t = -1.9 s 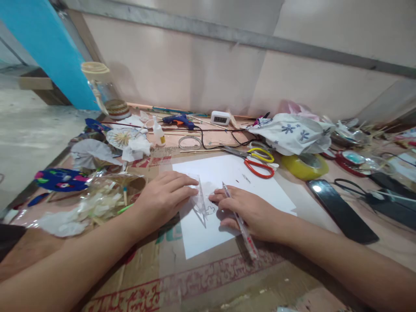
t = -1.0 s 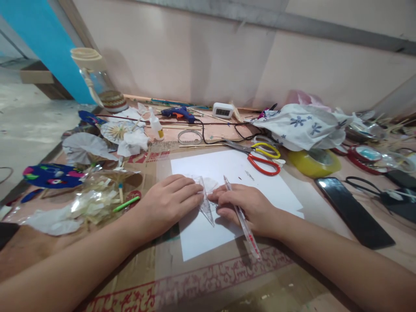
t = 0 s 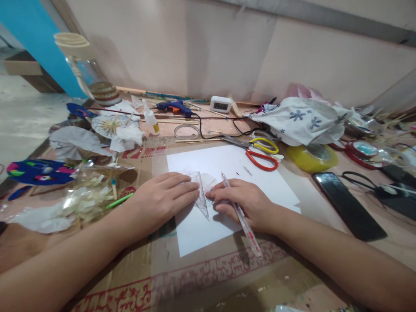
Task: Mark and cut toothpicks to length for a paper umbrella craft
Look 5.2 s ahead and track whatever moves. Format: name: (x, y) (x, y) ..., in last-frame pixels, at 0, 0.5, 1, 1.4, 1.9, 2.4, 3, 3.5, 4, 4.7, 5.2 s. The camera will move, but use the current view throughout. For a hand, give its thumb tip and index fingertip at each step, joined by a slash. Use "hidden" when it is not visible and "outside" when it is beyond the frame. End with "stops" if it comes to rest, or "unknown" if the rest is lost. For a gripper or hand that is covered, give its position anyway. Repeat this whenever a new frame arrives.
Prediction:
clear pen with red markings: (241, 215) (242, 214) (242, 214) (241, 213) (241, 214) (242, 214) (270, 201) (243, 193) stops
right hand: (218, 207)/(212, 205) (217, 205)/(210, 202) (217, 204)/(211, 201) (217, 205)/(209, 201) (217, 204)/(210, 201) (218, 203)/(209, 200) (226, 187)/(211, 187) (212, 185)/(219, 189) (208, 186)/(219, 193) stops

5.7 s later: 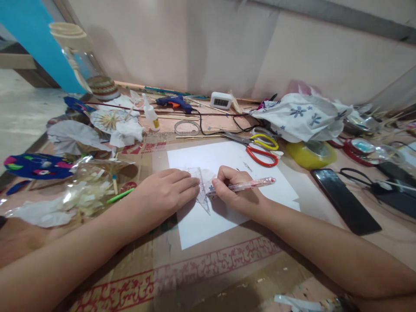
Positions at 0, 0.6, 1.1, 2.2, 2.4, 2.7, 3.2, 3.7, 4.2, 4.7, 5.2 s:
clear pen with red markings: (242, 186) (242, 186) (242, 186) (242, 186) (241, 186) (241, 186) (266, 179) (230, 160) (232, 165) stops
right hand: (212, 182)/(223, 191) (210, 181)/(222, 190) (212, 183)/(223, 191) (211, 186)/(224, 193) (211, 186)/(224, 193) (212, 184)/(224, 192) (226, 171)/(237, 184) (201, 155)/(211, 164) (206, 164)/(217, 173) stops

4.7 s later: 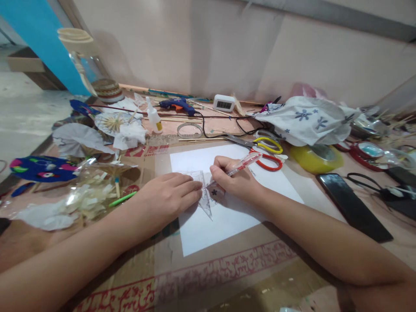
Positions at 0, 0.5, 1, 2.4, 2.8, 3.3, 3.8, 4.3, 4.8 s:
clear pen with red markings: (235, 170) (234, 171) (235, 170) (233, 171) (233, 169) (231, 171) (231, 170) (231, 171) (235, 159)
left hand: (196, 198)/(202, 194) (195, 199)/(203, 194) (195, 199)/(203, 195) (195, 198)/(202, 195) (195, 197)/(203, 195) (195, 199)/(202, 196) (195, 198)/(202, 195) (195, 200)/(202, 195) (188, 192)/(200, 186)
right hand: (210, 169)/(221, 178) (210, 167)/(221, 177) (210, 166)/(220, 176) (207, 165)/(217, 175) (207, 164)/(217, 174) (203, 166)/(215, 174) (203, 165)/(215, 173) (200, 167)/(214, 174) (210, 151)/(219, 164)

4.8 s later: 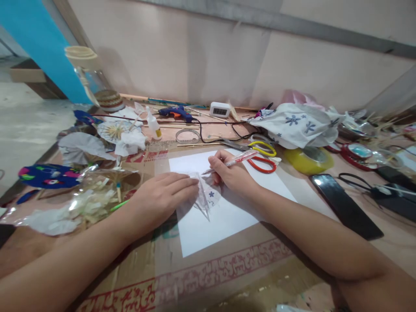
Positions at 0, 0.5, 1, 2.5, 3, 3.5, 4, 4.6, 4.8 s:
clear pen with red markings: (230, 163) hidden (233, 239) (237, 221) (237, 216) (238, 214) (238, 213) (237, 213) (233, 208)
clear plastic triangle ruler: (200, 198) (187, 177) (185, 178) (196, 196) (196, 197) (197, 196) (198, 195) (199, 195) (203, 197)
white fabric circle with blue flower: (209, 192) (209, 192) (200, 193) (206, 185) stops
left hand: (186, 195)/(198, 189) (176, 174)/(185, 170) (178, 175)/(186, 172) (186, 191)/(194, 187) (187, 192)/(195, 189) (187, 192)/(195, 189) (187, 193)/(196, 189) (192, 196)/(200, 192) (187, 198)/(200, 190)
right hand: (207, 156)/(216, 167) (243, 145)/(228, 137) (215, 225)/(210, 215) (213, 208)/(210, 207) (213, 200)/(211, 202) (215, 199)/(211, 201) (214, 203)/(211, 202) (215, 200)/(209, 198) (219, 194)/(210, 194)

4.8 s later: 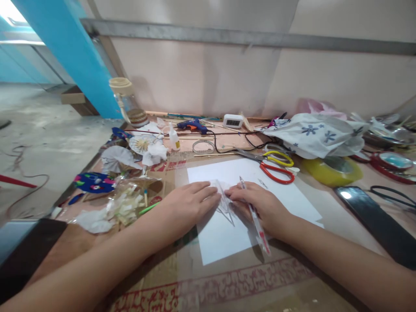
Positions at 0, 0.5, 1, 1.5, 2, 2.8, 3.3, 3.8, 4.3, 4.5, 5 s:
clear pen with red markings: (255, 217) (247, 203) (238, 219) stops
clear plastic triangle ruler: (223, 205) (209, 202) stops
white fabric circle with blue flower: (224, 194) (220, 203) stops
small white umbrella with floral outline pattern: hidden hidden (163, 157) (220, 178) (224, 187) (229, 186) (227, 194) (222, 172) (228, 181) (231, 178) (168, 157)
right hand: (237, 203)/(229, 202) (252, 188)/(236, 185) (232, 193)/(225, 192) (215, 201)/(209, 215) (216, 208)/(210, 217) (226, 195)/(219, 206) (222, 207)/(215, 220) (226, 190)/(222, 210) (245, 165)/(243, 167) (248, 164)/(240, 170) (235, 166)/(224, 171)

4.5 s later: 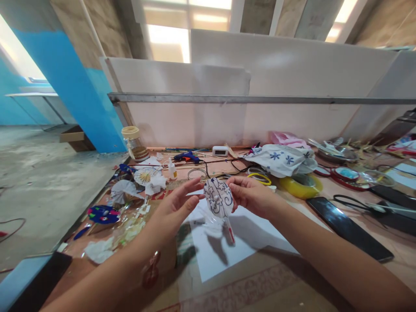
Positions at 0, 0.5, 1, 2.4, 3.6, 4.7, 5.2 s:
clear pen with red markings: (229, 231) (229, 231) (229, 231) (229, 231) (229, 225) (207, 231) (243, 215)
clear plastic triangle ruler: (207, 223) (207, 223) (207, 223) (207, 223) (216, 219) hidden (211, 220)
white fabric circle with blue flower: (214, 224) (214, 224) (214, 224) (214, 224) (214, 224) (222, 219) (217, 214)
small white umbrella with floral outline pattern: (218, 197) (174, 185) (150, 189) (154, 185) hidden hidden hidden
left hand: (201, 197)/(204, 181) (171, 185)/(166, 194) (136, 194)/(142, 187) (148, 188)/(148, 189) (211, 229)/(216, 227) (206, 225)/(218, 218) (205, 223)/(201, 221)
right hand: (228, 186)/(225, 191) (222, 188)/(216, 193) (217, 200)/(215, 201) (227, 199)/(224, 203) (229, 210)/(227, 212) (220, 210)/(209, 197) (224, 202)/(218, 200)

